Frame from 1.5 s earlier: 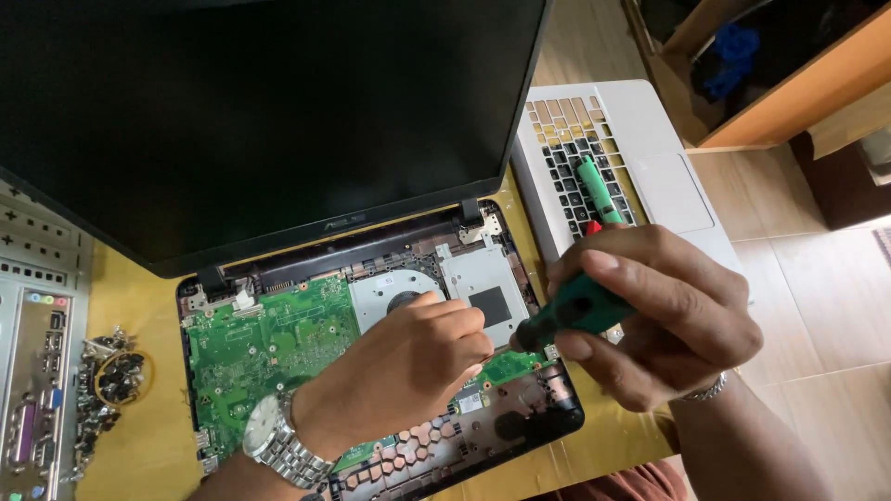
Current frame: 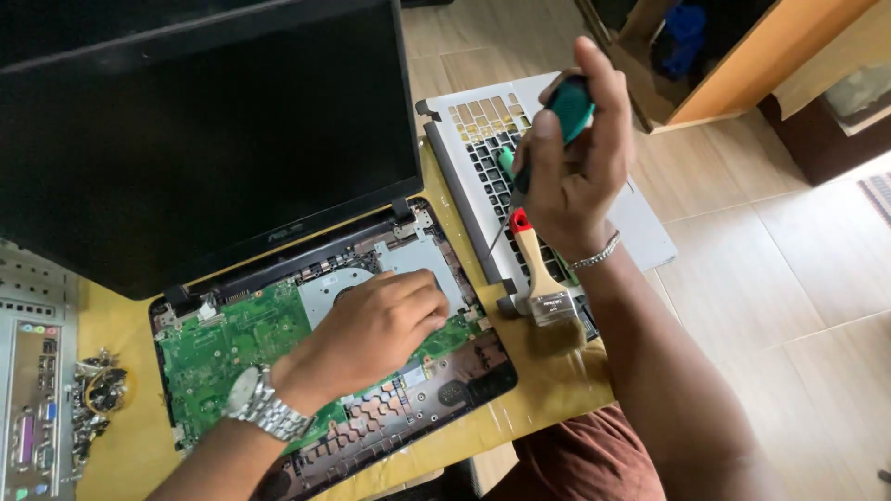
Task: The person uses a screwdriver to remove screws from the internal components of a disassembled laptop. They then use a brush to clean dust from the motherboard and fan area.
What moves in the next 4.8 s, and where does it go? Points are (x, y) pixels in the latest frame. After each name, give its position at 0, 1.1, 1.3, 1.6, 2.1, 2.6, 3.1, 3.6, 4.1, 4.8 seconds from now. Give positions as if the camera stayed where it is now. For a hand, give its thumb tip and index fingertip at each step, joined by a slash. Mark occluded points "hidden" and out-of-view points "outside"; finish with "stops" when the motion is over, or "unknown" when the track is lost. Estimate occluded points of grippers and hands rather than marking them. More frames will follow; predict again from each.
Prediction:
green and black screwdriver: (557, 122) (518, 148) (522, 144) (526, 147) (481, 179) (506, 165) (533, 156) (549, 142) (550, 141) (491, 164)
left hand: (442, 321)/(435, 325) (478, 288)/(478, 286) (467, 270)/(461, 276) (431, 291)/(432, 276) (409, 283)/(410, 279) (416, 283)/(417, 278) (468, 275)/(460, 280) (522, 343)/(506, 339) (516, 349)/(513, 342) (425, 307)/(427, 285)
right hand: (557, 110)/(580, 53) (491, 144)/(517, 90) (494, 142)/(521, 86) (494, 151)/(525, 94) (456, 186)/(473, 130) (482, 174)/(504, 115) (500, 162)/(538, 97) (514, 144)/(554, 91) (514, 145)/(550, 87) (465, 176)/(482, 118)

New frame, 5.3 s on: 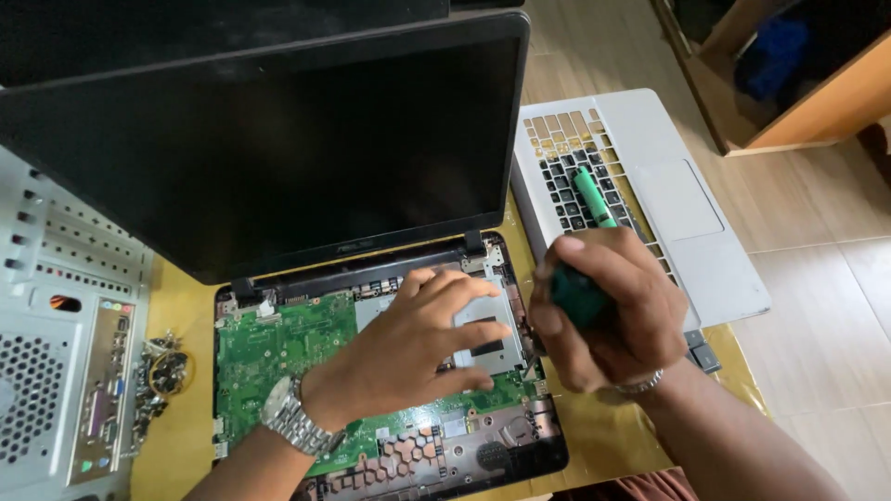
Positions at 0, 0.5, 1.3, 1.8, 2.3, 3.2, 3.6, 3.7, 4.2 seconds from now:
green and black screwdriver: (576, 295) (563, 297) (563, 311) (556, 330) (551, 326) (565, 346) (566, 339) (576, 330) (559, 340)
left hand: (497, 386)/(504, 338) (491, 397)/(501, 347) (489, 400)/(502, 348) (488, 400)/(502, 348) (488, 399)/(501, 347) (562, 370)/(580, 356) (600, 368)/(558, 327) (582, 371)/(578, 344) (586, 386)/(556, 329)
right hand: (556, 295)/(563, 252) (541, 301)/(554, 251) (556, 314)/(567, 268) (567, 374)/(535, 309) (589, 318)/(544, 311) (600, 389)/(577, 388) (606, 370)/(578, 326) (609, 358)/(590, 319) (597, 377)/(588, 360)

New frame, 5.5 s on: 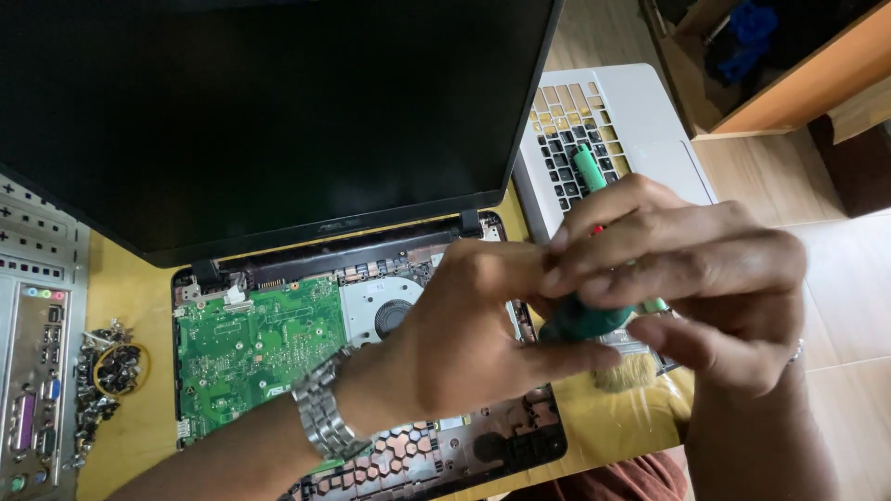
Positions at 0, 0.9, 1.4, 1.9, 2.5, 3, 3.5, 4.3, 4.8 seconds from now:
green and black screwdriver: (585, 319) (605, 299) (590, 298) (594, 294) (606, 299) (617, 278) (614, 274) (607, 280) (586, 290)
left hand: (621, 360)/(592, 310) (606, 355)/(588, 304) (586, 345)/(586, 323) (596, 357)/(553, 325) (558, 351)/(571, 333) (583, 358)/(589, 306) (584, 355)/(576, 311) (580, 355)/(574, 315) (601, 366)/(588, 306)
right hand: (637, 328)/(589, 300) (657, 302)/(628, 275) (619, 309)/(612, 270) (628, 310)/(613, 266) (670, 288)/(637, 281) (682, 295)/(624, 238) (605, 306)/(592, 236) (588, 301)/(577, 249) (612, 322)/(586, 247)

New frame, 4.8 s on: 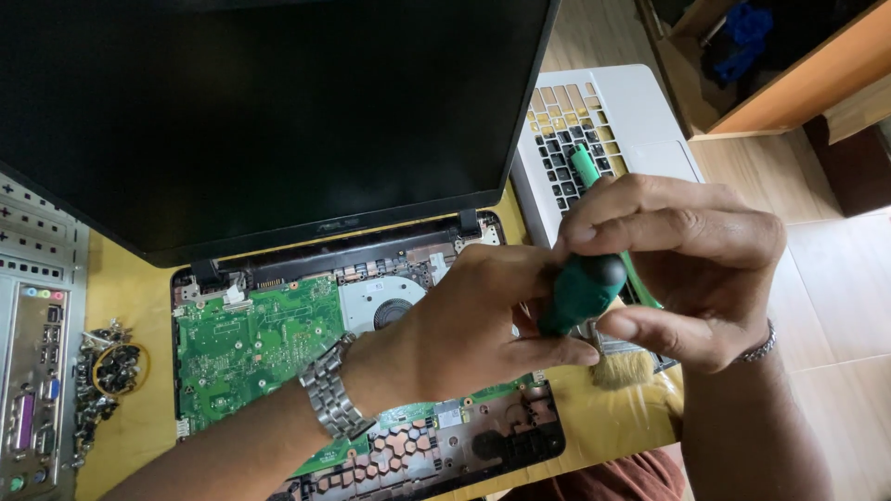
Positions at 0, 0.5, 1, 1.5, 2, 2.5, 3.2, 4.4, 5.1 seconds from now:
green and black screwdriver: (583, 289) (594, 296) (595, 288) (599, 295) (579, 305) (558, 316) (552, 322) (591, 332) (611, 297)
silver laptop keyboard cover: (610, 153) (610, 153) (610, 153) (610, 153) (610, 153) (610, 153) (649, 187) (625, 166) (625, 166)
left hand: (598, 365)/(586, 306) (602, 351)/(597, 290) (589, 355)/(565, 326) (585, 353)/(572, 335) (596, 365)/(540, 353) (581, 382)/(538, 361) (579, 387)/(530, 372) (595, 394)/(563, 371) (573, 353)/(565, 341)
right hand: (609, 322)/(583, 247) (612, 310)/(579, 268) (615, 306)/(580, 236) (651, 298)/(596, 269) (652, 323)/(573, 241) (612, 362)/(646, 285) (609, 334)/(633, 260) outside (646, 320)/(617, 261)

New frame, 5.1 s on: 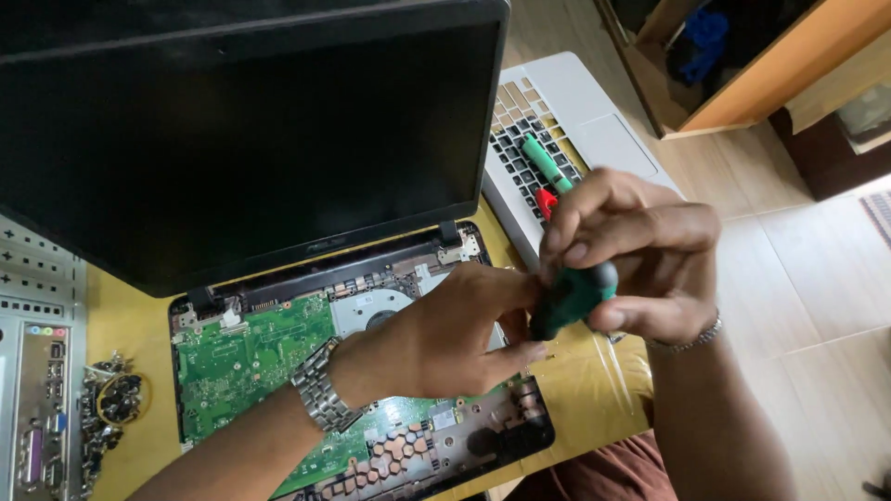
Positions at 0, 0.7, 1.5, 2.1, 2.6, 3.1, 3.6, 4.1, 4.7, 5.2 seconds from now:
green and black screwdriver: (572, 296) (563, 266) (526, 220) (526, 234) (380, 236) (416, 267) (439, 291) (436, 292) (435, 293) (438, 320)
left hand: (547, 350)/(539, 340) (552, 348)/(534, 328) (512, 302)/(481, 297) (522, 311)/(482, 308) (431, 301)/(429, 289) (452, 319)/(439, 318) (477, 339)/(471, 331) (479, 340)/(472, 328) (476, 336)/(472, 322) (486, 357)/(478, 346)
right hand: (598, 314)/(571, 264) (663, 271)/(573, 224) (513, 378)/(503, 372) (508, 351)/(525, 365) (503, 353)/(515, 364) (505, 362)/(497, 366) (498, 365)/(498, 363) (498, 365)/(510, 362) (509, 365)/(503, 359) (507, 343)/(509, 337)

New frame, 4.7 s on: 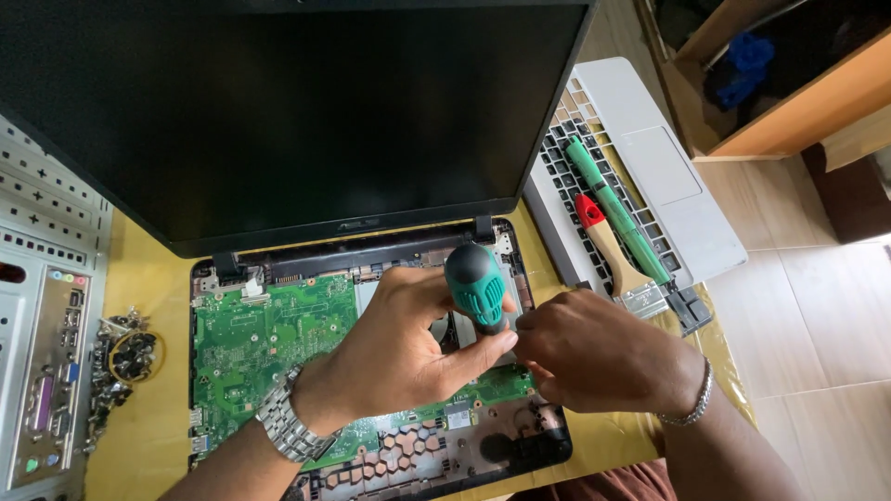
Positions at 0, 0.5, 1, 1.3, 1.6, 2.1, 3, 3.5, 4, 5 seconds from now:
green and black screwdriver: (477, 287) (476, 315) (484, 324) (482, 324) (482, 325) (463, 302) (464, 291) (465, 292) (465, 291) (464, 284)
left hand: (518, 337)/(513, 322) (525, 361)/(515, 348) (531, 375)/(526, 349) (531, 375)/(528, 348) (530, 375)/(526, 348) (513, 354)/(500, 341) (503, 335)/(478, 339) (505, 339)/(486, 336) (503, 338)/(489, 331) (487, 338)/(453, 349)
right hand: (531, 370)/(523, 363) (531, 348)/(533, 342) (530, 338)/(538, 336) (531, 351)/(539, 350) (528, 368)/(529, 368) (523, 365)/(529, 368) (544, 371)/(539, 365) (536, 372)/(528, 364) (544, 368)/(547, 373) (539, 368)/(551, 381)

